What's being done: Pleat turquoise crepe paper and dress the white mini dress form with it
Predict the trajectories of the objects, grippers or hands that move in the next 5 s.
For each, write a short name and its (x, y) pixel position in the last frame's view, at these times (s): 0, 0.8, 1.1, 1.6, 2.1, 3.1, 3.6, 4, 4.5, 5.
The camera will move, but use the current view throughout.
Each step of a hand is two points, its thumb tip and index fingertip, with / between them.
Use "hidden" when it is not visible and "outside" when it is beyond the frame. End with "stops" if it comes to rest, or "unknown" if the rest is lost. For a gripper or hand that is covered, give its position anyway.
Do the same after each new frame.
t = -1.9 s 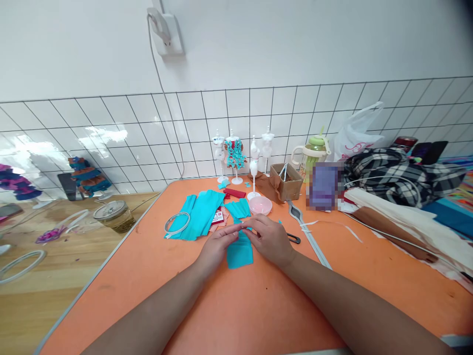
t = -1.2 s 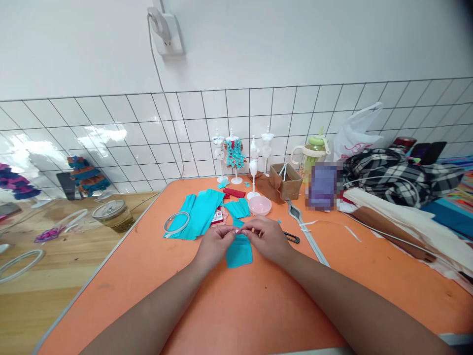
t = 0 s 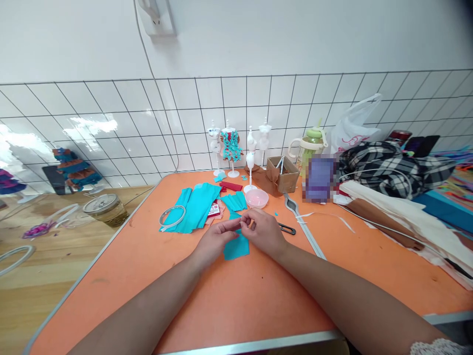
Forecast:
left hand: (244, 231)/(248, 218) (239, 224)/(243, 223) (239, 223)/(244, 220) (239, 228)/(245, 219) (237, 224)/(240, 223) (241, 225)/(245, 222) (243, 226)/(246, 223) (241, 223)/(244, 222) (241, 222)/(242, 223) (237, 223)/(240, 223)
right hand: (246, 224)/(243, 225) (242, 224)/(236, 222) (242, 223)/(237, 221) (247, 221)/(245, 221) (238, 225)/(235, 226) (241, 225)/(239, 225) (244, 226)/(242, 227) (241, 223)/(238, 226) (241, 221)/(237, 223) (243, 224)/(233, 222)

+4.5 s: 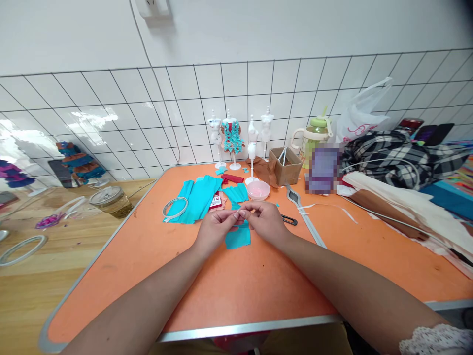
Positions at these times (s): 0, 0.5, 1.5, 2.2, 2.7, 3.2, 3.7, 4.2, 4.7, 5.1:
small turquoise crepe paper strip: (239, 235) (239, 235) (239, 235) (239, 235) (239, 235) (239, 235) (239, 235) (239, 235) (241, 225) (242, 225)
left hand: (241, 213)/(243, 214) (238, 213)/(241, 214) (241, 218)/(246, 219) (242, 216)/(246, 216) (240, 214)/(244, 213) (240, 214)/(243, 213) (243, 219)/(245, 221) (246, 224)/(249, 223) (245, 231)/(247, 227) (243, 230)/(244, 230)
right hand: (242, 211)/(238, 214) (244, 214)/(234, 213) (242, 218)/(240, 219) (263, 185)/(267, 187) (290, 153)/(287, 152) (259, 194)/(252, 192) (243, 220)/(239, 217) (247, 220)/(245, 223) (253, 217)/(254, 221) (251, 223)/(247, 226)

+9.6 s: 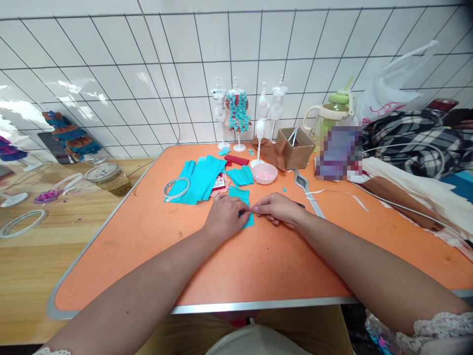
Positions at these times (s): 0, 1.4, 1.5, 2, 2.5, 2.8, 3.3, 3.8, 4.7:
left hand: (250, 212)/(250, 213) (242, 214)/(241, 215) (241, 213)/(240, 215) (242, 214)/(241, 216) (240, 212)/(240, 216) (240, 211)/(238, 214) (240, 211)/(236, 210) (247, 218)/(248, 208) (245, 221)/(245, 218)
right hand: (252, 210)/(252, 213) (255, 213)/(254, 215) (255, 213)/(254, 214) (254, 214)/(254, 215) (252, 214)/(253, 214) (249, 217)/(251, 213) (246, 212)/(252, 212) (259, 210)/(255, 212) (261, 216)/(259, 214)

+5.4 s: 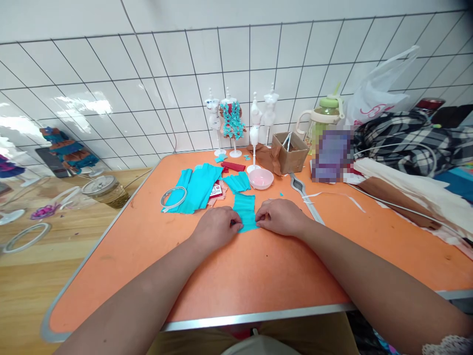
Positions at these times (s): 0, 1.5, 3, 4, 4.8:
left hand: (239, 224)/(240, 227) (239, 223)/(240, 226) (237, 206)/(236, 207) (243, 207)/(250, 215) (247, 218)/(247, 220)
right hand: (260, 222)/(259, 222) (262, 222)/(260, 225) (314, 197)/(321, 199) (259, 209)/(251, 211) (252, 216)/(249, 217)

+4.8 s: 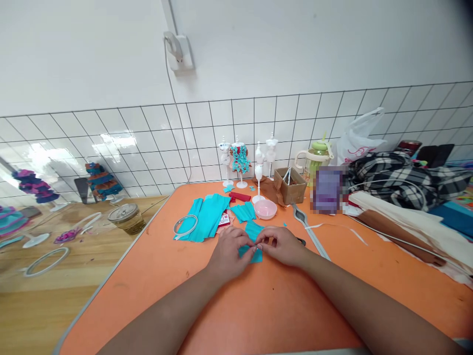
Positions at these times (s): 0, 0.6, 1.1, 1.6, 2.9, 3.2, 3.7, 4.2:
small turquoise crepe paper strip: (254, 244) (249, 243) (260, 243) (307, 276) (262, 237) (256, 236) stops
left hand: (255, 247)/(255, 249) (244, 231)/(244, 237) (249, 233)/(251, 229) (281, 287)/(283, 246) (246, 233)/(249, 224) (250, 234)/(254, 233) (258, 243)/(260, 239) (257, 240)/(259, 239)
right hand: (259, 245)/(257, 246) (263, 246)/(253, 253) (307, 228)/(306, 229) (308, 233)/(308, 233) (309, 227)/(313, 224) (289, 215)/(286, 212) (261, 237)/(257, 237) (261, 238)/(256, 237)

